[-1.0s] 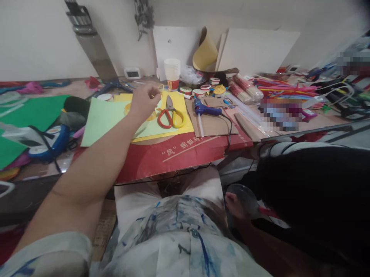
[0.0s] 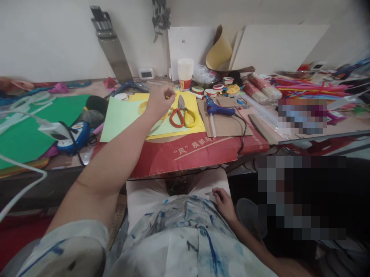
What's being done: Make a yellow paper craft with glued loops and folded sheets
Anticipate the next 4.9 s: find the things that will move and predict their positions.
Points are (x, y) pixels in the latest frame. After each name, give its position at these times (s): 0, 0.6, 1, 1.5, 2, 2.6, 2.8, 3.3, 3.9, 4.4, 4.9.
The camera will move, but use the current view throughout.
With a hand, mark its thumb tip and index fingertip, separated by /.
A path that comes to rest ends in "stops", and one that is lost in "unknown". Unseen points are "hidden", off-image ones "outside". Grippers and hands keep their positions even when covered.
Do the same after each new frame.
yellow paper strip: hidden hidden hidden hidden (171, 107) (171, 84) (163, 88) (170, 85) (173, 93) (173, 96) (167, 82)
left hand: (174, 98)/(174, 96) (171, 99)/(172, 99) (163, 93)/(165, 94) (156, 100)/(159, 100) (159, 122)/(163, 110) (159, 78)/(164, 91) (152, 69)/(159, 75) (170, 74)/(166, 88) (173, 88)/(174, 95) (174, 91)/(173, 99) (163, 79)/(163, 87)
right hand: (214, 193)/(213, 191) (210, 192)/(204, 192) (182, 94)/(179, 94) (170, 113)/(166, 113) (175, 100)/(173, 103) (176, 75)/(172, 80) (172, 75)/(171, 81) (172, 77)/(177, 85) (172, 85)/(178, 89) (172, 89)/(178, 91) (175, 79)/(176, 81)

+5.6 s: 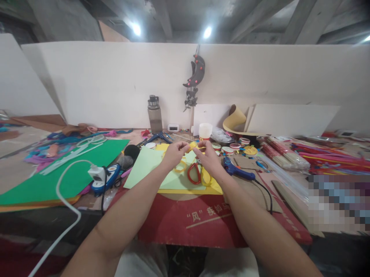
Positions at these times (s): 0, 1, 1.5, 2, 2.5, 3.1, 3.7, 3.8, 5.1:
yellow paper strip: (193, 145) (182, 140) (187, 142) (184, 145) stops
blue hot glue gun: (235, 169) (228, 168) (230, 162) (222, 158) (211, 152) (212, 153) (212, 154) (212, 154) (215, 155)
left hand: (191, 147)/(190, 150) (185, 140)/(185, 138) (190, 146)/(189, 142) (185, 147)/(187, 143) stops
right hand: (193, 148)/(196, 146) (224, 156)/(222, 152) (238, 170)/(233, 158) unknown

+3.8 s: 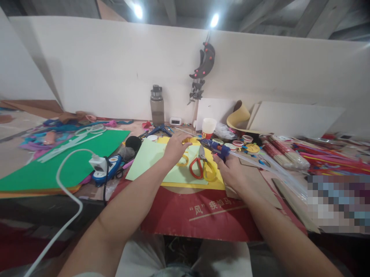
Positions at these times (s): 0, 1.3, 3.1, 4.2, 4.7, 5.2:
yellow paper strip: (188, 140) (189, 139) (192, 135) (198, 144) (199, 145) (199, 146)
blue hot glue gun: (219, 148) (221, 150) (244, 168) stops
left hand: (190, 143)/(193, 138) (190, 143)/(193, 138) (194, 141)/(195, 138) (194, 140)/(190, 141) (196, 144)/(193, 145) (197, 145)/(194, 146)
right hand: (213, 155)/(210, 153) (215, 156)/(214, 159) (244, 153)/(235, 148) (208, 140)/(207, 143) (205, 143)/(209, 146) (201, 145)/(202, 146)

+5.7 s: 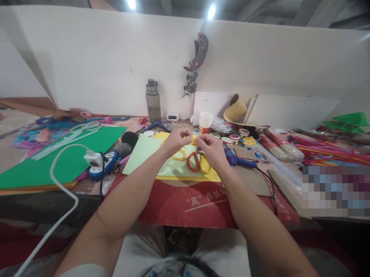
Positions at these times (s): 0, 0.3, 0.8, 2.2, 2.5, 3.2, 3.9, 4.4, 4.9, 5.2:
yellow paper strip: (194, 140) (195, 140) (195, 139) (197, 133) (198, 135) (197, 135) (200, 135) (197, 136) (196, 138) (197, 134)

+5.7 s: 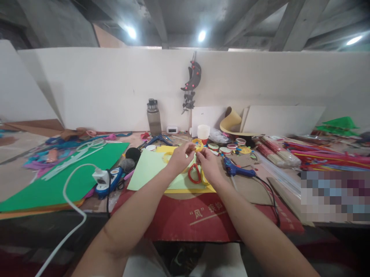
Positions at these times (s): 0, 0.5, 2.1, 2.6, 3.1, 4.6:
left hand: (192, 153)/(196, 149) (195, 151)/(194, 147) (197, 153)/(194, 152) (195, 153)/(191, 156) (196, 152)/(194, 153) (191, 143)/(193, 148)

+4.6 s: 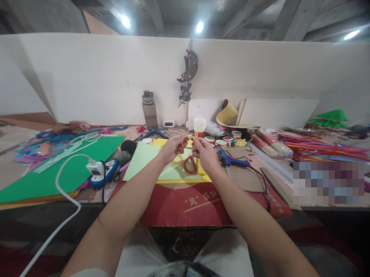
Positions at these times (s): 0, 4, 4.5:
right hand: (194, 140)/(193, 141) (239, 139)/(242, 132) (189, 135)/(189, 140)

